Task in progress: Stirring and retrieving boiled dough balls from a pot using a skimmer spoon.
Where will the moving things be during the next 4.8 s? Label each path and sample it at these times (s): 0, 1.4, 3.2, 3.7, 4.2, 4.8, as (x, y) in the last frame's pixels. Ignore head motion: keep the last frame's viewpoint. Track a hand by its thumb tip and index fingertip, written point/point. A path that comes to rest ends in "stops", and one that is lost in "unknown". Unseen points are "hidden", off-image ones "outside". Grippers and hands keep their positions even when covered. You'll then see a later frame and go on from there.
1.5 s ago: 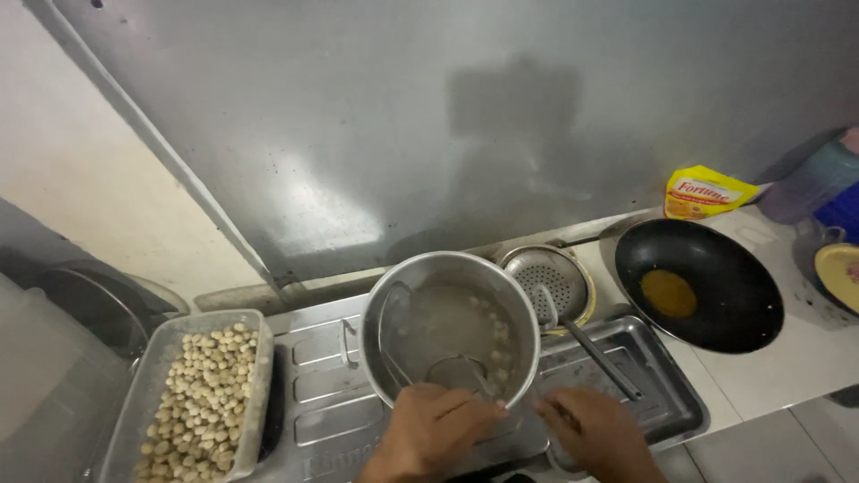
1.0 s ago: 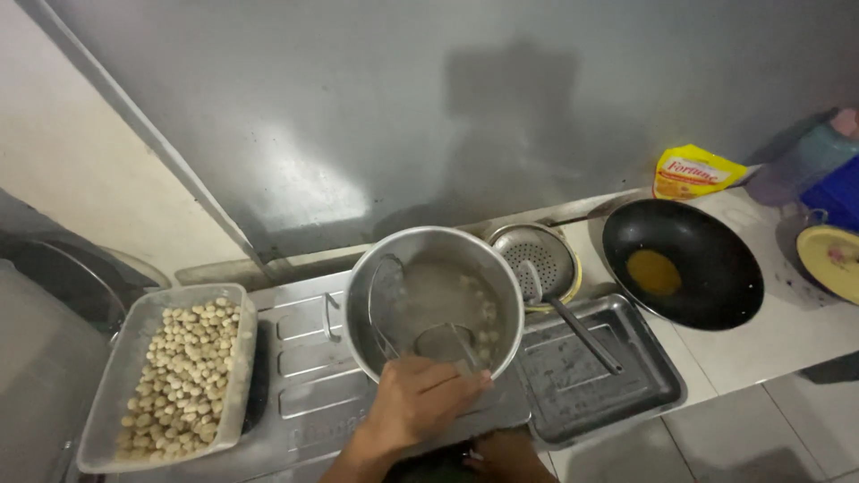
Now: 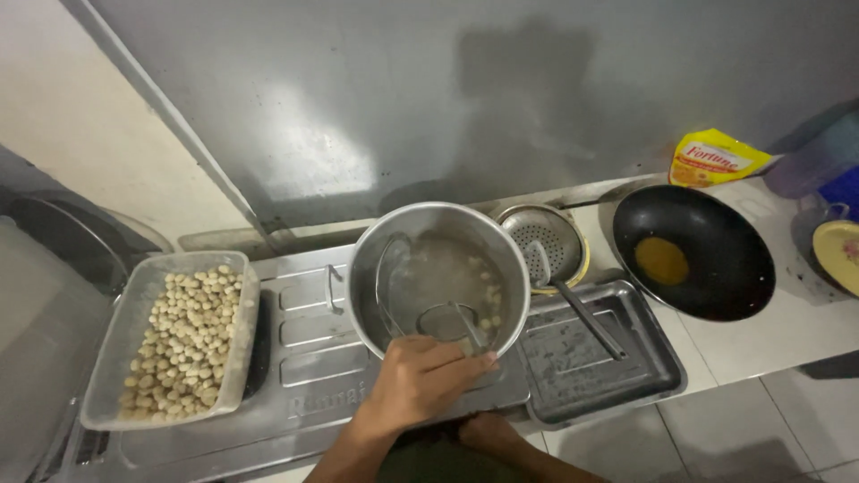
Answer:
large wire mesh skimmer: (392, 287) (393, 288) (387, 271) (393, 300) (361, 292) (333, 295)
left hand: (481, 371)/(488, 355) (476, 380)/(483, 362) (465, 396)/(464, 393) (433, 380)/(434, 379) (434, 380)/(429, 372) (429, 385)/(433, 377)

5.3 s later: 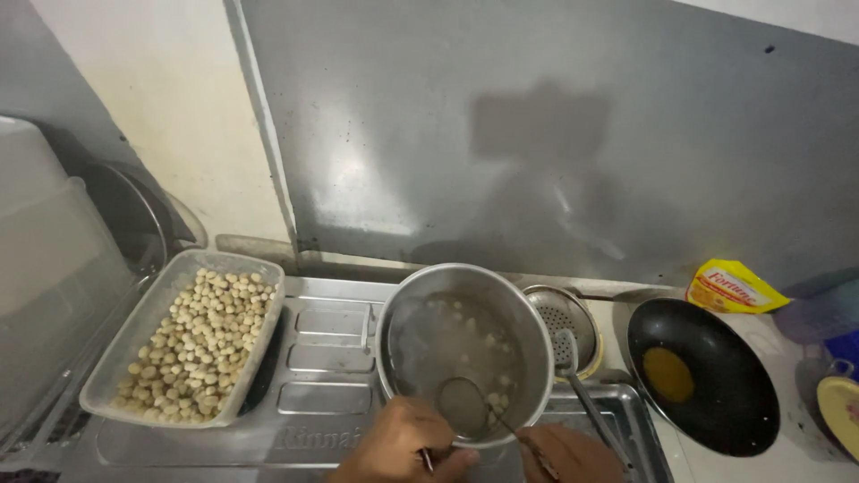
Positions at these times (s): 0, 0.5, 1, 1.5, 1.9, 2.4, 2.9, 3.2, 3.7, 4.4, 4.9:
large wire mesh skimmer: (413, 354) (443, 356) (450, 345) (447, 340) (450, 341) (451, 344) (463, 351) (464, 349) (459, 358) (466, 368) (471, 372)
small fine mesh skimmer: (481, 413) (511, 404) (505, 404) (489, 411) (496, 403) (536, 373) (536, 358) (532, 360) (527, 350) (519, 344) (504, 326)
left hand: (470, 456)/(426, 458) (449, 383)/(420, 410) (447, 366)/(416, 388) (469, 400)/(432, 407) (482, 424)/(453, 429) (487, 448)/(465, 449) (494, 447)/(465, 454) (503, 481)/(465, 476) outside outside (466, 475)/(463, 477)
right hand: (526, 451)/(522, 429) (533, 449)/(534, 419) (516, 449)/(525, 425) (516, 447)/(524, 428) (533, 437)/(539, 417) (588, 415)/(605, 411) (577, 413)/(588, 406) (578, 412)/(589, 405) (562, 414)/(565, 409) (553, 407)/(557, 395) (536, 384)/(534, 373)

